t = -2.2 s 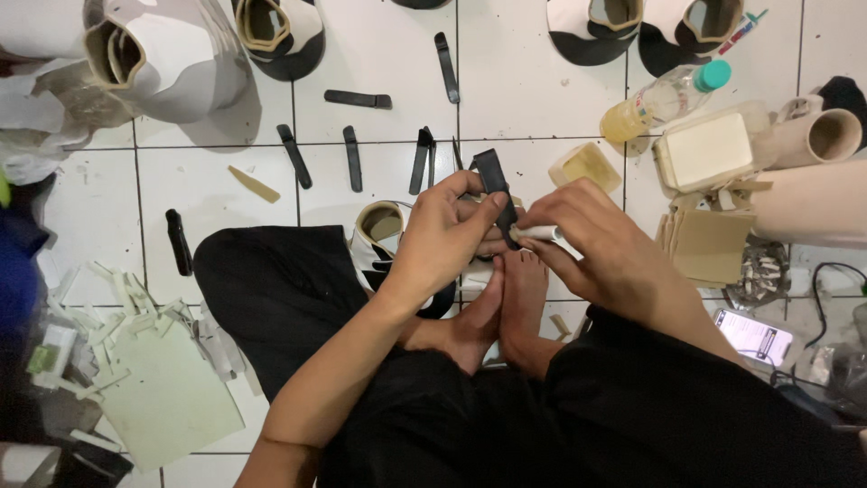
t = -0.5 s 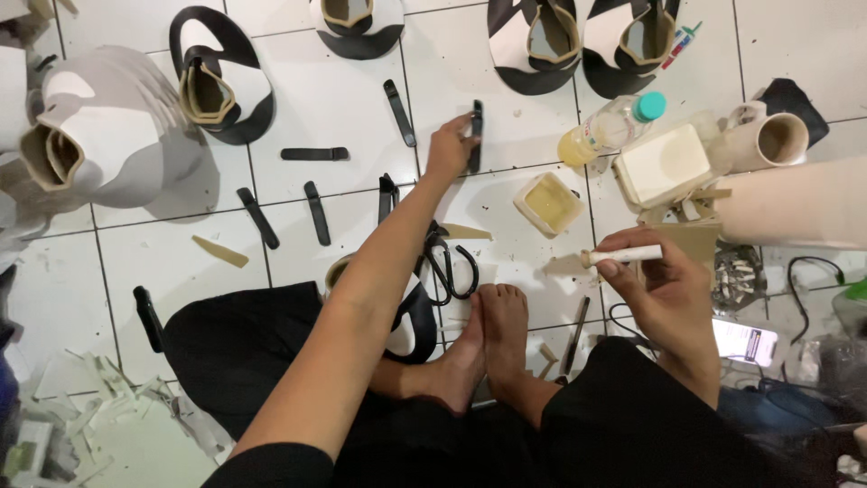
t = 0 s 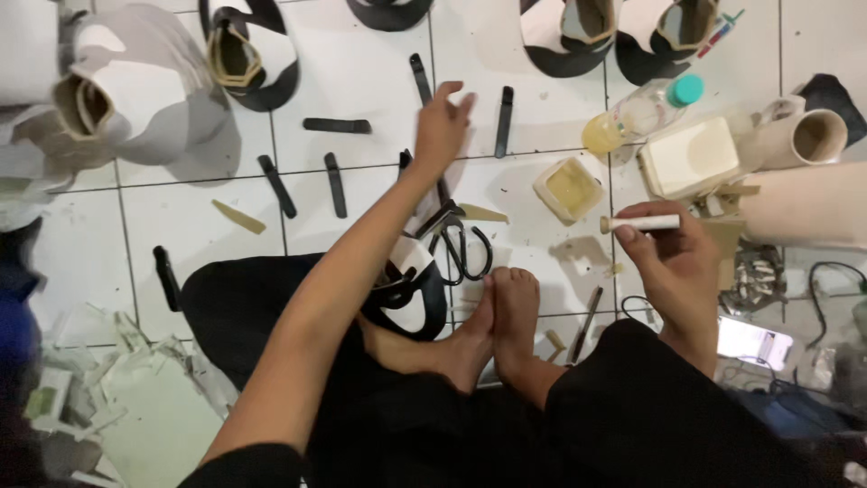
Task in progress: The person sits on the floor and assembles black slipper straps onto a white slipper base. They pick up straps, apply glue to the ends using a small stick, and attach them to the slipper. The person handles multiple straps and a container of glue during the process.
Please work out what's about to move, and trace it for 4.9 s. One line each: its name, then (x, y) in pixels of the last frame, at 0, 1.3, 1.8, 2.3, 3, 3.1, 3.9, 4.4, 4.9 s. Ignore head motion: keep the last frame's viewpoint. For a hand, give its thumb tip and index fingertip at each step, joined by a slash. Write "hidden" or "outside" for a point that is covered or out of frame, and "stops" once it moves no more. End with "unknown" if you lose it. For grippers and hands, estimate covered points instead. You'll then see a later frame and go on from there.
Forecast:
white glue applicator stick: (642, 224) (598, 221) (605, 222) (608, 225) (617, 223) (618, 222) (617, 223) (616, 230) (526, 234)
black slipper strap: hidden (453, 223) (446, 215) (447, 224) (459, 228) (458, 228) (468, 236) (461, 261) (468, 277)
left hand: (470, 110)/(463, 102) (455, 214)/(457, 192) (432, 195)/(439, 183) (435, 202)/(442, 188) (431, 199)/(456, 197) (430, 199)/(454, 197) (449, 212)/(471, 195) (479, 240)/(495, 231) (499, 261)/(504, 242)
right hand: (619, 237)/(626, 229) (580, 231)/(587, 222) (587, 231)/(591, 223) (588, 232)/(592, 222) (600, 233)/(602, 223) (601, 233)/(604, 223) (601, 233)/(604, 223) (599, 249)/(595, 229) (511, 248)/(511, 234)

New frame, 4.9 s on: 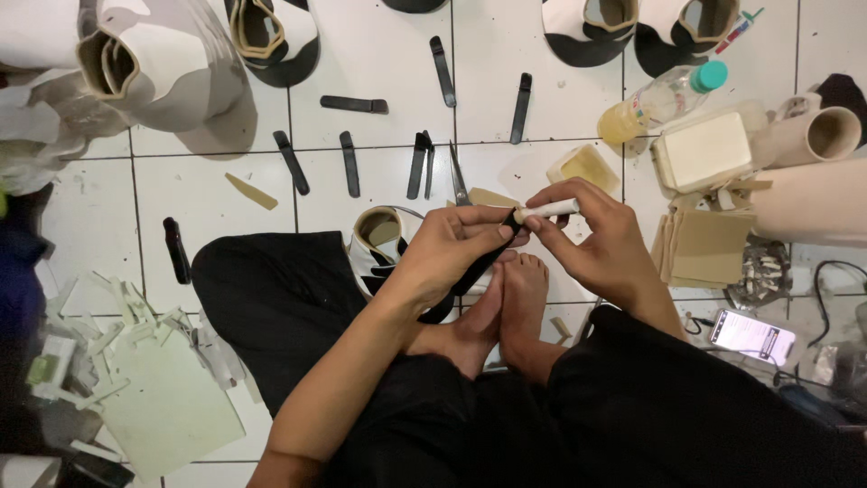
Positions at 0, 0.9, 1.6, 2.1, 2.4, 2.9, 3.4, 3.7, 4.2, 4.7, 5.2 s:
white glue applicator stick: (547, 210) (534, 235) (603, 213) (600, 173) (576, 173) (602, 196) (610, 196) (607, 198) (523, 221) (530, 214) (535, 211)
black slipper strap: (485, 253) (472, 276) (469, 272) (433, 252) (434, 248) (448, 245) (459, 232) (476, 235) (479, 253) (487, 246) (486, 243)
left hand: (518, 238)/(522, 221) (506, 253)/(509, 241) (496, 244)/(507, 241) (456, 230)/(458, 223) (453, 227)/(457, 222) (470, 226)/(472, 218) (481, 216)/(484, 199) (494, 230)/(498, 211) (494, 244)/(503, 224) stops
right hand: (531, 225)/(532, 210) (524, 251)/(520, 239) (578, 229)/(580, 212) (597, 186)/(595, 175) (579, 187)/(575, 181) (601, 209)/(602, 196) (610, 213)/(616, 191) (575, 214)/(586, 192) (518, 236)/(511, 222) (519, 235)/(517, 219) (522, 228)/(521, 215)

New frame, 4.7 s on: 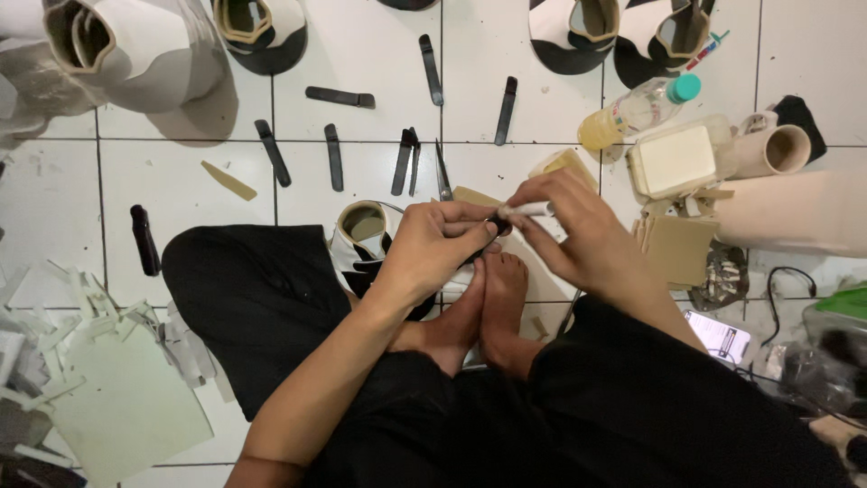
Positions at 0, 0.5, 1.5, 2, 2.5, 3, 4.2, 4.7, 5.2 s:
white glue applicator stick: (526, 210) (530, 207) (521, 259) (523, 247) (514, 244) (524, 246) (650, 232) (638, 222) (603, 205)
black slipper strap: (481, 241) (481, 239) (483, 198) (479, 204) (478, 204) (474, 194) (486, 102) stops
left hand: (493, 238)/(500, 222) (493, 238)/(499, 219) (490, 210)/(499, 205) (490, 217)/(500, 214) (495, 221)/(503, 219) (481, 206)/(480, 190) (483, 108)/(472, 112) (479, 97)/(459, 115) (399, 273)/(377, 256)
right hand: (514, 230)/(513, 215) (517, 223)/(517, 211) (510, 289)/(503, 276) (506, 266)/(502, 248) (499, 259)/(493, 246) (518, 261)/(513, 250) (630, 244)/(633, 233) (622, 230)/(621, 225) (588, 216)/(591, 209)

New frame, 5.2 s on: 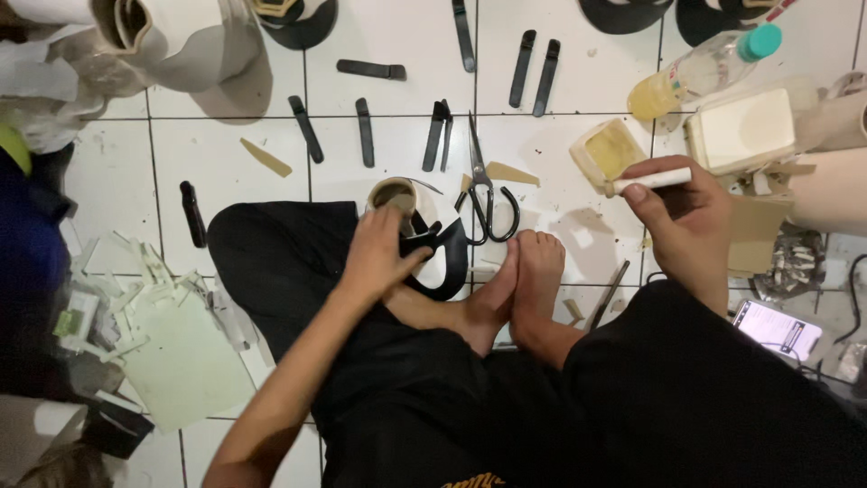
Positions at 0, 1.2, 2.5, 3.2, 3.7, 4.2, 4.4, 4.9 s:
white glue applicator stick: (650, 180) (672, 178) (515, 258) (567, 232) (601, 220) (606, 220) (605, 219) (631, 207)
black slipper strap: (447, 137) (467, 123) (497, 199) (458, 203) (466, 181) (473, 181) (474, 189) (479, 215)
left hand: (427, 251)/(406, 233) (462, 133)/(462, 109) (505, 186)/(512, 177) (456, 161)/(463, 160) (453, 149)/(475, 129) (466, 153)/(490, 128) (469, 159)/(496, 149) (497, 190)/(524, 181)
right hand: (631, 193)/(636, 184) (653, 188)/(658, 180) (506, 285)/(496, 272) (566, 259)/(548, 254) (606, 242)/(586, 234) (611, 239)/(592, 232) (609, 241)/(591, 232) (634, 225)/(614, 213)

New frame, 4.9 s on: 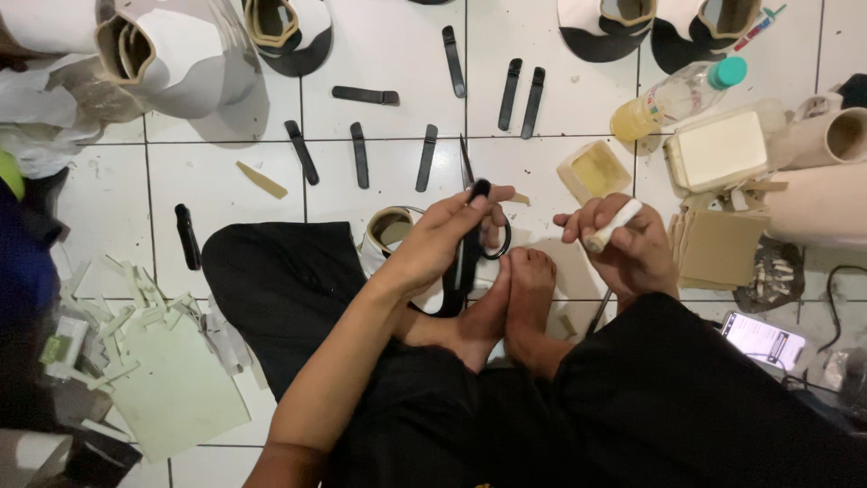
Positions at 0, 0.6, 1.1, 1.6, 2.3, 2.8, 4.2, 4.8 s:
white glue applicator stick: (614, 224) (558, 201) (547, 212) (537, 220) (536, 229) (555, 219) (603, 164) (626, 197)
black slipper strap: (470, 233) (488, 238) (490, 250) (482, 265) (474, 271) (473, 259) (473, 210) (484, 185)
left hand: (486, 210)/(512, 200) (514, 231)/(515, 217) (521, 240)/(524, 223) (511, 242)/(516, 227) (507, 244)/(515, 234) (502, 237)/(512, 226) (465, 211)/(468, 193) (487, 199)/(475, 165)
right hand: (617, 241)/(598, 229) (546, 219)/(546, 203) (531, 227)/(533, 209) (530, 233)/(527, 222) (525, 243)/(522, 228) (541, 239)/(536, 223) (608, 183)/(606, 170) (618, 208)/(622, 202)

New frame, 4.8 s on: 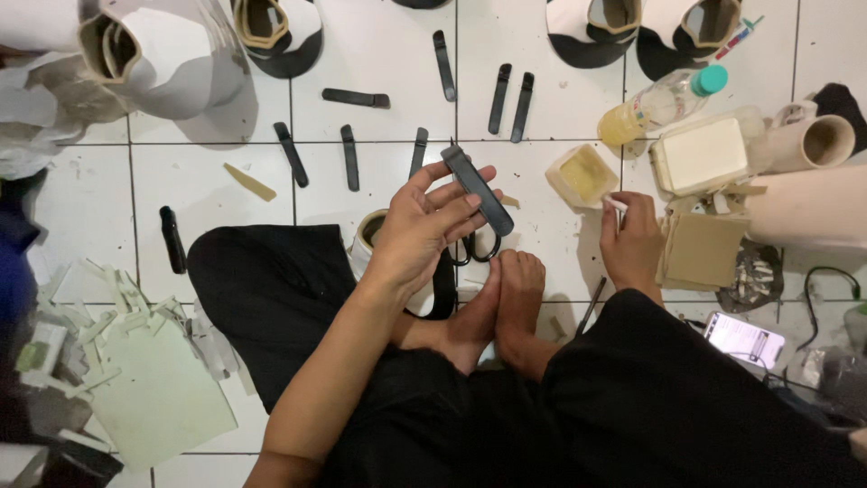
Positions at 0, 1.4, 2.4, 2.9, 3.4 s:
white glue applicator stick: (615, 203) (539, 219) (606, 220) stops
black slipper strap: (478, 191) (493, 187) (430, 164) (452, 106) (472, 82)
left hand: (481, 205)/(469, 171) (499, 205)/(499, 170) (436, 181)/(427, 164) (455, 122)/(443, 91) (479, 96)/(468, 62)
right hand: (607, 214)/(611, 208) (526, 233)/(521, 220) (589, 232)/(588, 221) stops

